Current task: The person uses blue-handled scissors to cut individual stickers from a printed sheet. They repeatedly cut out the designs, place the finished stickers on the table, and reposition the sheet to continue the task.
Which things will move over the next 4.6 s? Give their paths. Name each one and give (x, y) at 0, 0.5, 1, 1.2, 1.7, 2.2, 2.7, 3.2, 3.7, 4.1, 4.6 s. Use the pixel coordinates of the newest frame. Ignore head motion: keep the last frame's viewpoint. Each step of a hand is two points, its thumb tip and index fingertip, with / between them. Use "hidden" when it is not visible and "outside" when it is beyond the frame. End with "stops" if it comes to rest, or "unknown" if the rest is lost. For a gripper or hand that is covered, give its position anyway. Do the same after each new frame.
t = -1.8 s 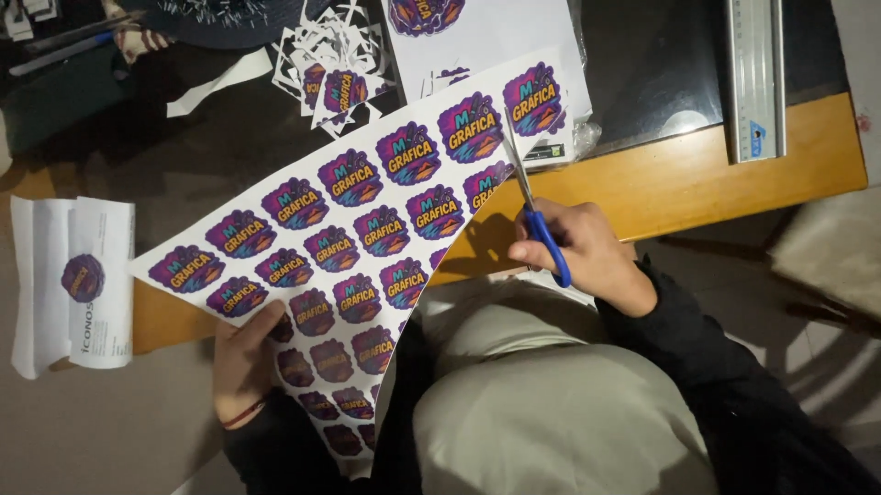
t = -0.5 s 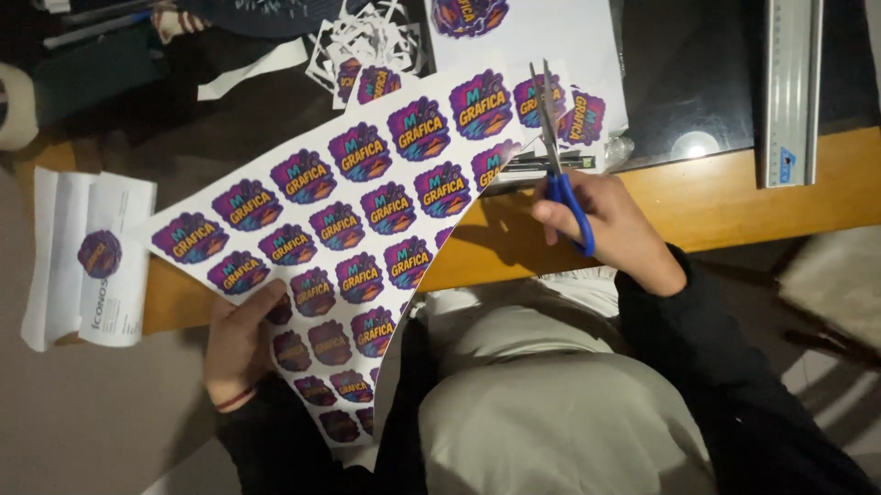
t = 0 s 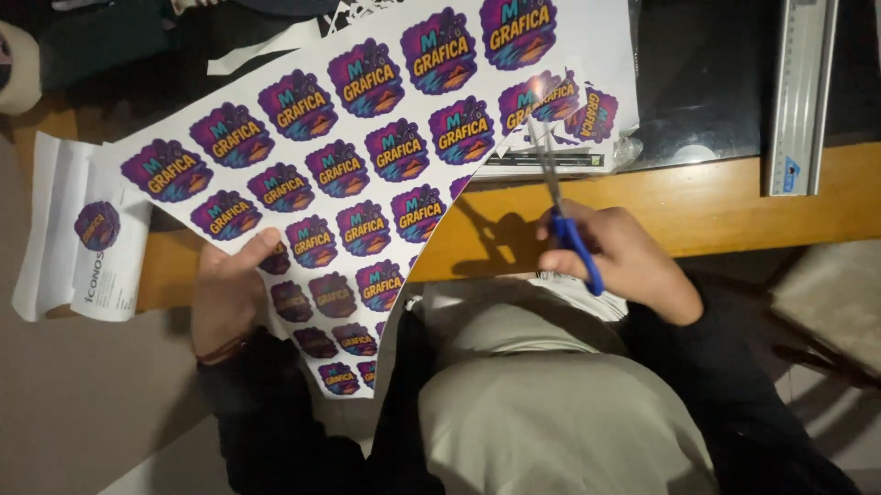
blue-handled scissors: (559, 213) (525, 208) (528, 205) (528, 206) (525, 203) (530, 193) (529, 188) (523, 193) (570, 140) (587, 149) (551, 176)
large printed sticker sheet: (344, 176) (354, 189) (353, 190) (353, 190) (354, 188) (363, 211) (366, 227) (363, 267) (331, 208) (271, 187) (270, 176)
sticker piece with one full logo: (519, 28) (536, 46) (538, 46) (540, 47) (540, 44) (550, 73) (541, 91) (541, 126) (512, 183) stops
left hand: (282, 223)/(262, 211) (301, 236)/(279, 217) (295, 244)/(279, 216) (298, 245)/(282, 219) (294, 243)/(280, 215) (303, 259)/(293, 231) (313, 273)/(306, 242) (321, 292)/(325, 269) (297, 228)/(281, 213) (239, 216)/(212, 198) (407, 231)/(397, 173)
right hand: (536, 256)/(544, 236) (498, 251)/(509, 224) (499, 250)/(510, 224) (500, 249)/(510, 221) (497, 246)/(508, 223) (499, 233)/(514, 227) (491, 227)/(517, 227) (478, 227)/(507, 232) (534, 164)/(537, 178) (550, 172)/(551, 187) (534, 201)/(562, 171)

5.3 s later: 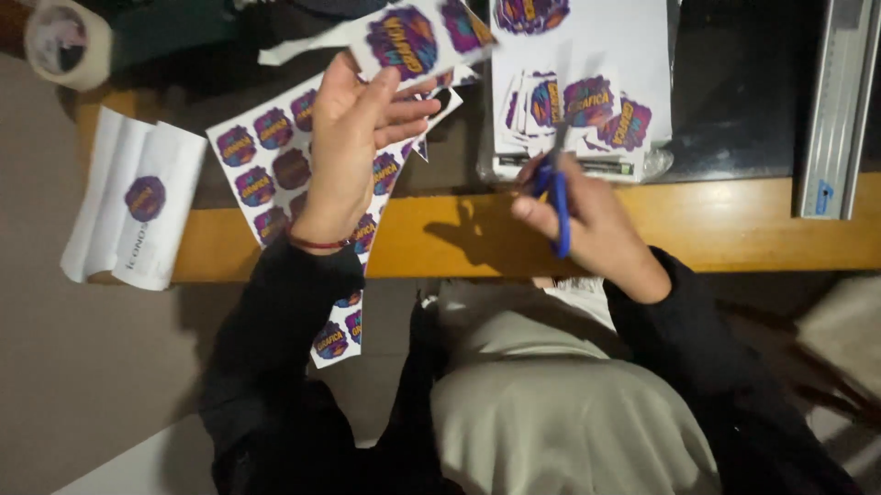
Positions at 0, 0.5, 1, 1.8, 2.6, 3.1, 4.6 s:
blue-handled scissors: (555, 165) (474, 133) (470, 123) (557, 144) (597, 183) (543, 200) (540, 213)
large printed sticker sheet: (300, 179) (300, 179) (300, 179) (300, 179) (328, 174) (315, 167) (422, 159)
sticker piece with one full logo: (403, 44) (386, 53) (399, 55) (441, 46) (596, 109) stops
left hand: (401, 74)/(398, 56) (380, 81)/(385, 66) (388, 81)/(395, 73) (436, 70)/(441, 66) (345, 125)/(304, 62) (273, 69)/(267, 68) (387, 50)/(371, 39)
right hand: (515, 203)/(523, 185) (449, 178)/(463, 169) (447, 166)/(465, 166) (534, 185)/(532, 191) (572, 219)/(571, 219) (522, 243)/(533, 234) (523, 266)/(524, 234)

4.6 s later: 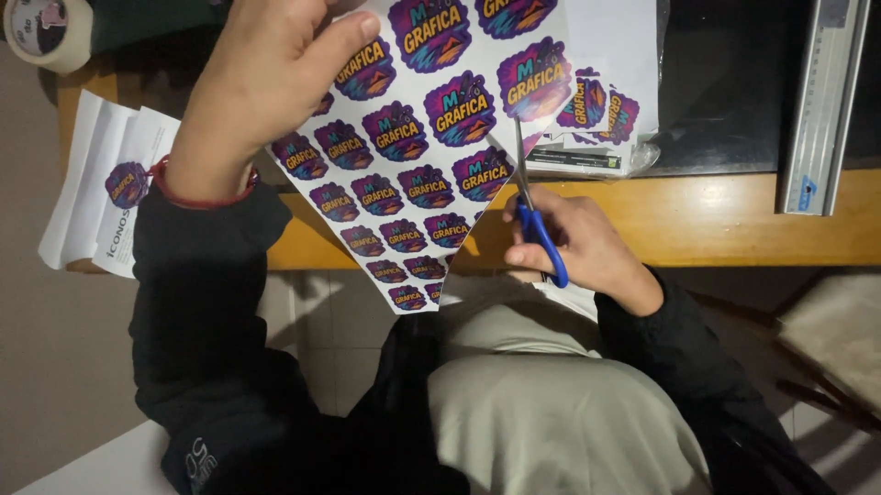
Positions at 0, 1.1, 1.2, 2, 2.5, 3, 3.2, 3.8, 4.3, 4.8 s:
blue-handled scissors: (526, 203) (529, 193) (527, 191) (452, 166) (399, 123) (518, 125) (532, 151) (521, 176) (448, 144) (441, 129)
large printed sticker sheet: (406, 144) (411, 180) (407, 179) (336, 210) (312, 192) (268, 156) stops
short purple logo sticker strip: hidden (536, 73) (531, 71) (406, 89) (382, 81) (393, 104) (412, 106) (377, 79) (313, 76) (308, 83)
left hand: (370, 32)/(355, 20) (397, 75)/(410, 62) (394, 76)/(406, 64) (337, 123)/(358, 104) (317, 91)/(332, 82) (343, 58)/(332, 11) (420, 115)/(406, 35) (340, 88)/(341, 82) (298, 118)/(317, 119) (299, 126)/(322, 118)
right hand: (508, 257)/(511, 225) (503, 238)/(535, 223) (500, 236)/(539, 225) (431, 213)/(439, 186) (379, 158)/(403, 165) (485, 155)/(489, 167) (503, 183)/(507, 190) (500, 217)/(522, 212) (426, 195)/(444, 172) (417, 181)/(434, 158)

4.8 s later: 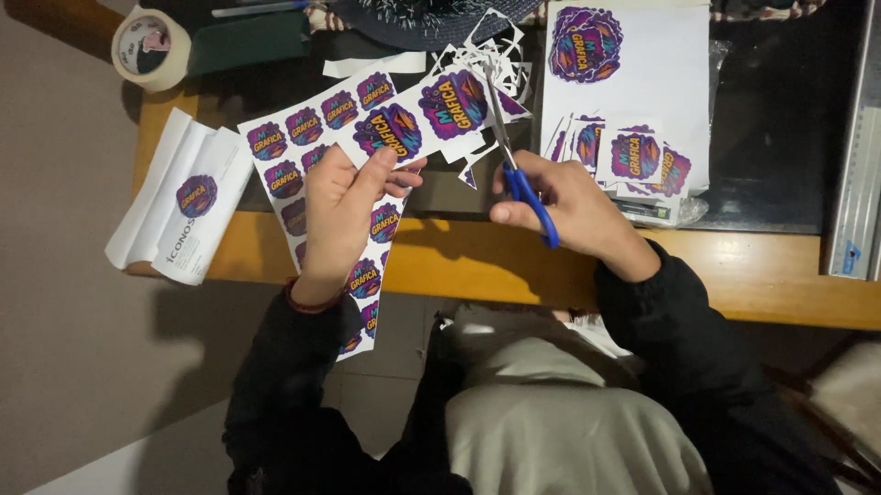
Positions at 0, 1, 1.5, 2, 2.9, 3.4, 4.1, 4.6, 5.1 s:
blue-handled scissors: (512, 169) (544, 196) (642, 213) (644, 201) (673, 213) (560, 243) (528, 295) (588, 245) (551, 292)
large printed sticker sheet: (319, 193) (319, 193) (319, 193) (319, 193) (319, 193) (331, 193) (363, 209) (355, 168) (373, 152)
short purple logo sticker strip: (413, 121) (496, 89) (646, 133) (635, 151) (588, 145) stops
single purple logo sticker: hidden hidden (680, 128) (652, 148) stops
left hand: (385, 156)/(402, 150) (468, 116)/(473, 118) (612, 150)/(606, 151) (605, 165)/(598, 173) (443, 129)/(427, 94) (319, 287)/(327, 305) (358, 258)/(375, 260) (435, 234)/(432, 215) (390, 192)/(382, 165)
right hand: (487, 214)/(499, 194) (517, 235)/(528, 215) (608, 245)/(620, 233) (610, 231)/(621, 236) (643, 237)/(640, 244) (542, 280)/(549, 276) (519, 331)/(524, 312) (546, 286)/(553, 252) (544, 345)/(545, 307)

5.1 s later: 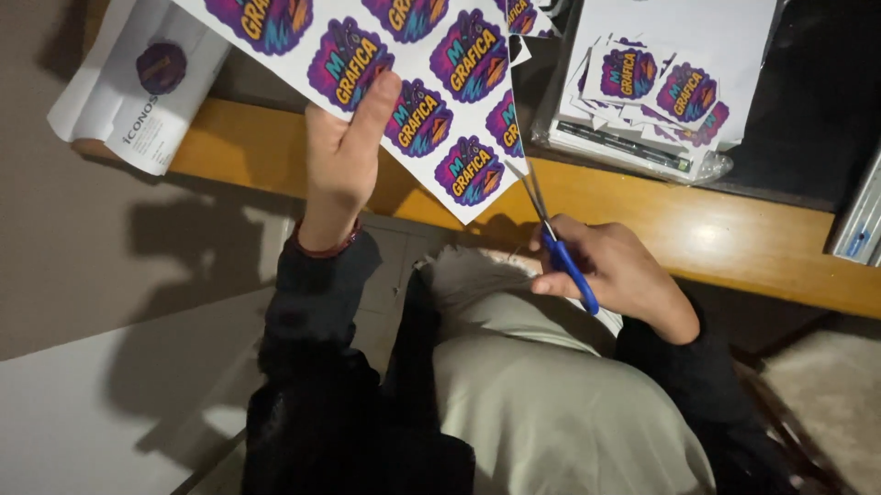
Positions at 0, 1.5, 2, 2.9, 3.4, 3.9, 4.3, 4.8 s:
blue-handled scissors: (549, 234) (561, 220) (562, 216) (556, 208) (559, 207) (562, 170) (513, 181) (545, 197)
large printed sticker sheet: (379, 28) (429, 21) (426, 10) outside (292, 5) (235, 99) (217, 48) (260, 57)
single purple logo sticker: hidden hidden hidden (502, 215) (505, 204) (465, 63) (513, 67) (561, 44)
left hand: (393, 83)/(387, 51) (431, 94)/(432, 67) (428, 103)/(410, 40) (382, 67)/(374, 19) (384, 107)/(382, 63) (320, 115)/(310, 87) (369, 104)/(344, 74) (411, 92)/(394, 56)
right hand: (533, 286)/(539, 249) (544, 277)/(556, 245) (544, 277)/(566, 249) (542, 270)/(560, 231) (542, 265)/(560, 226) (542, 227)/(559, 209) (488, 229)/(507, 206) (511, 239)/(535, 217)

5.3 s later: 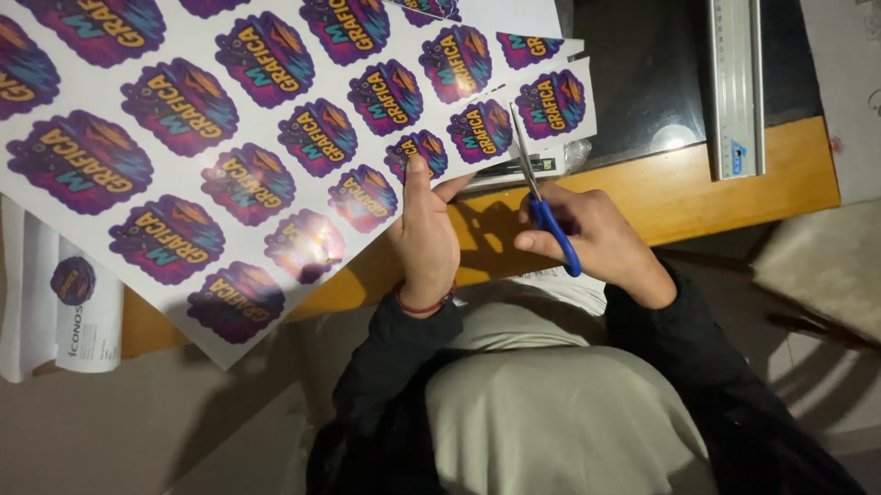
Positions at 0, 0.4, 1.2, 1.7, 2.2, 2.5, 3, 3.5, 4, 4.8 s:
blue-handled scissors: (537, 199) (535, 202) (530, 167) (500, 162) (483, 151) (490, 146) (499, 200) (456, 243) (481, 223) (489, 226)
large printed sticker sheet: (248, 144) (245, 153) (243, 119) (196, 138) (204, 146) (220, 144) (194, 143) (215, 161) (256, 103) (252, 119)
single purple logo sticker: (552, 103) (543, 104) (573, 145) stops
left hand: (415, 161)/(394, 129) (417, 169)/(389, 136) (412, 147)/(385, 112) (376, 163)/(343, 127) (382, 168)/(349, 134) (390, 164)/(356, 130) (366, 164)/(335, 134) (400, 189)/(355, 161) (378, 169)/(352, 133) (398, 190)/(405, 150)
right hand: (511, 239)/(522, 220) (509, 238)/(524, 230) (502, 207)/(518, 204) (482, 208)/(496, 201) (459, 193)/(472, 184) (465, 186)/(489, 191) (477, 246)/(483, 226) (444, 287)/(449, 261) (467, 269)/(474, 246) (474, 275)/(482, 248)

